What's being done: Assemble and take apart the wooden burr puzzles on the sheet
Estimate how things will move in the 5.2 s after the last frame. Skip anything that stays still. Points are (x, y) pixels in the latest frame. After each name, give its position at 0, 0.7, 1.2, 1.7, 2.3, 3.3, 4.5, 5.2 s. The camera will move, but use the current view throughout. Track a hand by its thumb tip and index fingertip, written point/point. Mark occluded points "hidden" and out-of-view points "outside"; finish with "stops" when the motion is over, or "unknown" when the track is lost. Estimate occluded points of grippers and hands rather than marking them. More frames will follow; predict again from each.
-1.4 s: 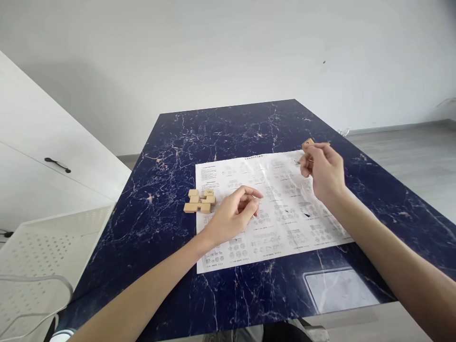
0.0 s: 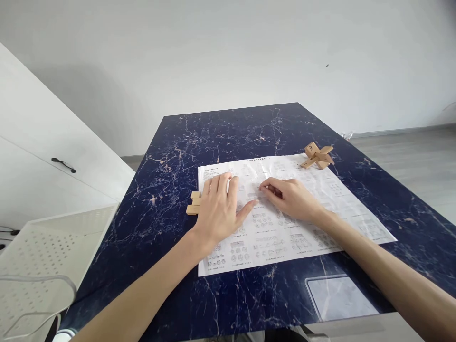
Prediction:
notched wooden puzzle piece: (195, 210) (196, 210) (216, 206) hidden hidden (236, 210) (218, 181) (223, 180)
notched wooden puzzle piece: (197, 201) (198, 202) (223, 200) hidden hidden (245, 208) stops
notched wooden puzzle piece: (197, 195) (197, 194) (228, 195) (248, 211) (251, 211) (255, 207) (254, 206) (258, 200)
left hand: (257, 203)/(242, 183) (252, 202)/(234, 186) (275, 230)/(267, 204) (258, 211)/(251, 191) (265, 218)/(258, 195) (259, 242)/(256, 187) (204, 160)/(227, 178) (215, 170)/(232, 172)
right hand: (263, 190)/(262, 193) (263, 190)/(262, 194) (264, 191)/(261, 194) (263, 191)/(261, 194) (262, 191)/(260, 194) (262, 193)/(259, 194) (253, 222)/(251, 195) (253, 215)/(255, 192)

